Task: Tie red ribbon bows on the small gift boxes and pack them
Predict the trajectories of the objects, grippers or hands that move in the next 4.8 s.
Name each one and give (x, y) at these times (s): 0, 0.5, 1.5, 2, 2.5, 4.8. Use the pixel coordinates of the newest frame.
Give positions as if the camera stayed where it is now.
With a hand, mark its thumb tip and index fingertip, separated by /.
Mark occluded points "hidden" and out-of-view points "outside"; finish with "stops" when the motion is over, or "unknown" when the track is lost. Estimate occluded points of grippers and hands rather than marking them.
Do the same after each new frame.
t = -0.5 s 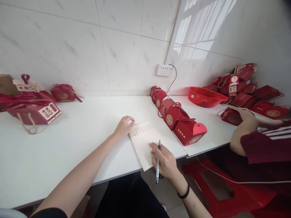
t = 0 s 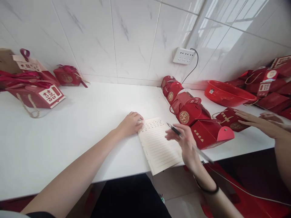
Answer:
clear pen with black grip: (189, 142) (166, 123) (168, 124) (169, 124) (169, 124) (166, 146)
red house-shaped gift box with ribbon bow and white label: (37, 94) (37, 94) (37, 94) (37, 94) (37, 94) (90, 112)
left hand: (141, 123)/(143, 122) (142, 124)/(144, 123) (142, 124)/(144, 124) (143, 124)/(144, 124) (143, 124)/(144, 123) (71, 122)/(55, 109)
right hand: (180, 133)/(168, 129) (151, 120)/(155, 123) (152, 125)/(160, 129) (153, 125)/(160, 128) (153, 125)/(160, 129) (160, 136)/(160, 133)

